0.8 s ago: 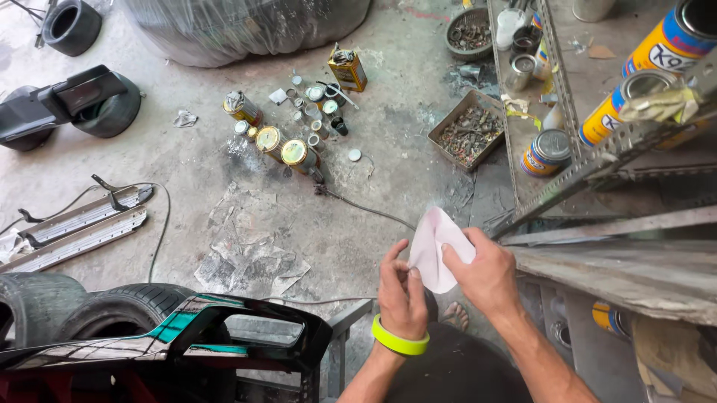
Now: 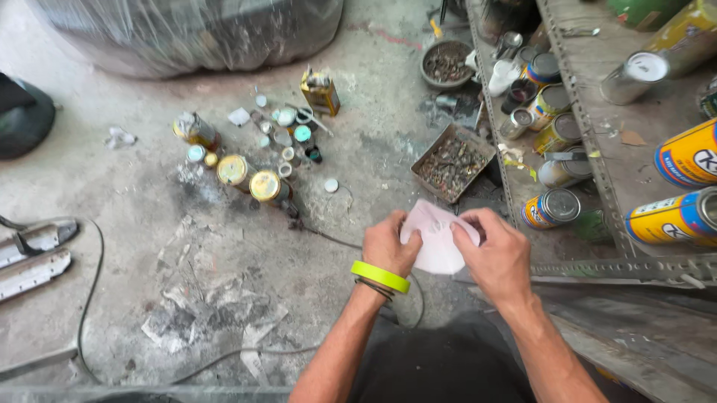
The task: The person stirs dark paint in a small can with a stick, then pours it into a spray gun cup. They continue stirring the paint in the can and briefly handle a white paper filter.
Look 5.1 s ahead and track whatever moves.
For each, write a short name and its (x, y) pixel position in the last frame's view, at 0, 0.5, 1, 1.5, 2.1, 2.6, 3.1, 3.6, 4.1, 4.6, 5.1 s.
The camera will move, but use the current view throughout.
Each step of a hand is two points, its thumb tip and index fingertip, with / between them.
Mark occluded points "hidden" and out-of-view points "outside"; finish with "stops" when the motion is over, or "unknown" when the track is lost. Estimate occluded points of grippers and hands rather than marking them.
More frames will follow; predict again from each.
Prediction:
white paper filter: (438, 237) (325, 119) (272, 149) (367, 196) (316, 184) (318, 128) (318, 74) (318, 29) (329, 59) (330, 45) (320, 46)
left hand: (417, 229)/(411, 217) (248, 144)/(221, 91) (252, 183)/(196, 118) (352, 202)/(349, 168) (286, 194)/(271, 149) (304, 119)/(304, 120) unknown
right hand: (456, 227)/(466, 218) (359, 61)/(370, 28) (313, 132)/(315, 109) (415, 204)/(385, 171) (326, 180)/(323, 175) (325, 124)/(324, 127) unknown

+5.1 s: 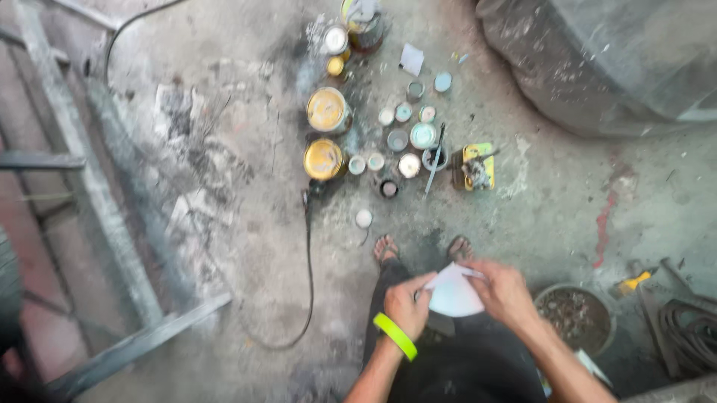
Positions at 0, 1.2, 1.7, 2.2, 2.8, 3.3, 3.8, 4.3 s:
white paper filter: (454, 291) (387, 143) (442, 158) (447, 181) (440, 203) (430, 214) (425, 204) (422, 175)
yellow rectangular thinner can: (476, 168) (476, 168) (474, 171) (480, 174) (472, 184) (467, 186) (470, 184) (490, 169)
dirty gray rag: (478, 171) (495, 166) (483, 174) (487, 180) (473, 193) (454, 205) (475, 188) (502, 173)
left hand: (428, 287)/(432, 272) (378, 147)/(376, 139) (426, 157)/(428, 151) (436, 175)/(433, 174) (429, 203)/(429, 198) (419, 209)/(423, 203) (413, 204)/(419, 202) (411, 176)/(416, 176)
right hand: (467, 277)/(461, 261) (503, 167)/(506, 154) (466, 188)/(493, 163) (479, 195)/(484, 165) (475, 207)/(458, 189) (459, 212)/(445, 201) (474, 211)/(461, 186) (501, 190)/(497, 158)

